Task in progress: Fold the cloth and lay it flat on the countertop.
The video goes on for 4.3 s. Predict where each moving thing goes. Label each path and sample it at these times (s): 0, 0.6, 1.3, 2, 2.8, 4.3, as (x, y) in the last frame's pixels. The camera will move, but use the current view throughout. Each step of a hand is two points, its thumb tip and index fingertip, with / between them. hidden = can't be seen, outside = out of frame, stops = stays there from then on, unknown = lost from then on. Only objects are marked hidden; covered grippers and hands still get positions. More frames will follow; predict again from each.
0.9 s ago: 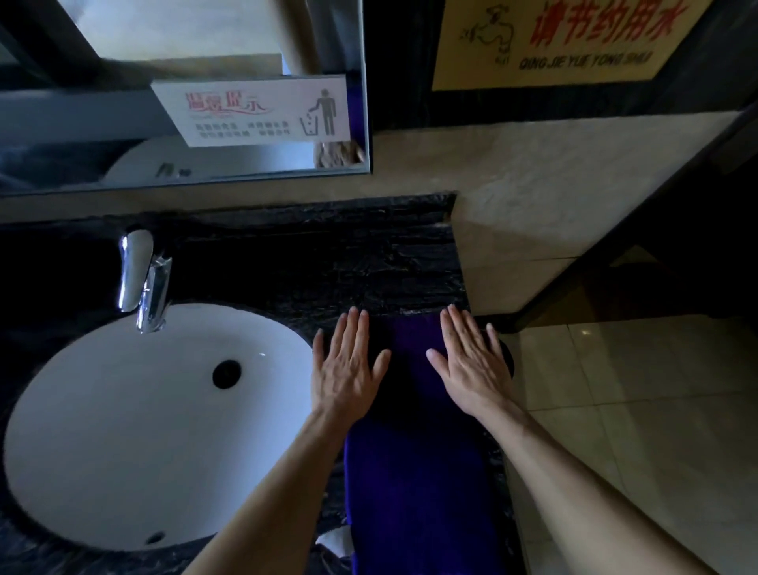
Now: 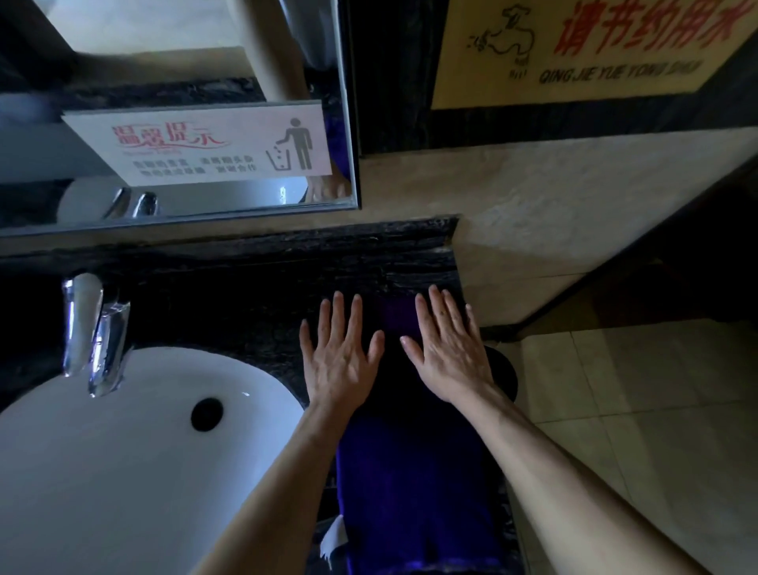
purple cloth: (415, 433) (410, 425) (411, 438) (406, 461) (402, 437) (368, 304)
left hand: (375, 333)/(353, 297) (335, 305)/(333, 298) (314, 358)/(315, 351) (337, 547)/(342, 536) (395, 442)/(363, 392) (356, 300)/(341, 268)
right hand: (403, 336)/(421, 298) (440, 295)/(439, 288) (477, 337)/(474, 332) (501, 525)/(491, 527) (412, 438)/(432, 388) (372, 300)/(383, 268)

